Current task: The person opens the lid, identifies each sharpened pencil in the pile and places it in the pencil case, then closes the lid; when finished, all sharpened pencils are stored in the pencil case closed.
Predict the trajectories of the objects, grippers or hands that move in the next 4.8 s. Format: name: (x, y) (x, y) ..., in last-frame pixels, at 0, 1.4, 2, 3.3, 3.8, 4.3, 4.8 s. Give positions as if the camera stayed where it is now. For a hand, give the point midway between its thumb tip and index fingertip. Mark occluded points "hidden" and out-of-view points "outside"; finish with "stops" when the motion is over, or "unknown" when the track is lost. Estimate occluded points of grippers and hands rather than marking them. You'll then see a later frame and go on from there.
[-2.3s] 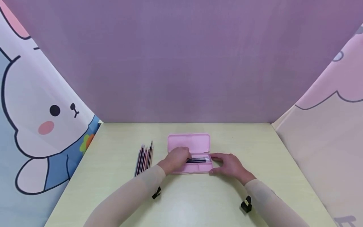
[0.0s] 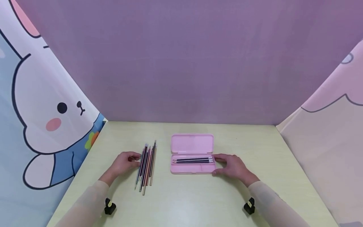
grey-green pencil: (140, 168) (134, 163) (144, 153) (197, 157) (197, 156) (199, 158) (193, 158)
left hand: (139, 160) (135, 157) (144, 149) (193, 157) (195, 157) (196, 159) (192, 156)

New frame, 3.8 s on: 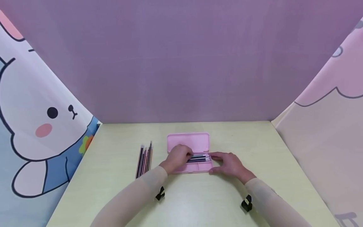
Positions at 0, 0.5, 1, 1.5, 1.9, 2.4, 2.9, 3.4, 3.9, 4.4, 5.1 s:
dark red pencil: (139, 162) (139, 162) (139, 162) (139, 162) (139, 162) (139, 162) (136, 164) (135, 162) (132, 159) (133, 155) (172, 151)
left hand: (191, 156) (192, 158) (188, 156) (168, 154) (145, 153) (138, 159) (136, 159) (136, 158) (131, 157) (133, 153) (172, 151)

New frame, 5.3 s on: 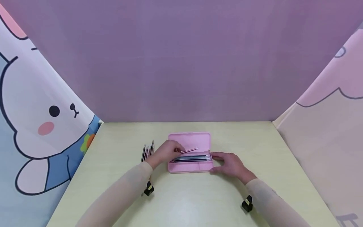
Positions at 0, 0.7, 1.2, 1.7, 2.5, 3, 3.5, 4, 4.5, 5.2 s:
dark red pencil: (182, 153) (193, 155) (193, 158) (190, 159) stops
left hand: (181, 154) (190, 159) (191, 160) (187, 153) (148, 152) (139, 158) (140, 160) (138, 159) (135, 159) (140, 152)

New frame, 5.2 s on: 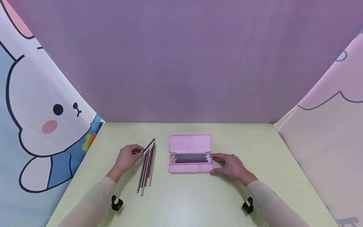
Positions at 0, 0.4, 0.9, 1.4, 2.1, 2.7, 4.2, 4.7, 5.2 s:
black pencil: (144, 151) (161, 148) (186, 154) (193, 156) (192, 156) (191, 156) (191, 156) hidden hidden
left hand: (141, 152) (160, 150) (183, 155) (190, 158) (187, 159) (165, 144) (170, 149) (170, 154) (171, 160)
right hand: (210, 164) (210, 164) (210, 164) (210, 164) (210, 164) (213, 153) (212, 149) (212, 152) (210, 159)

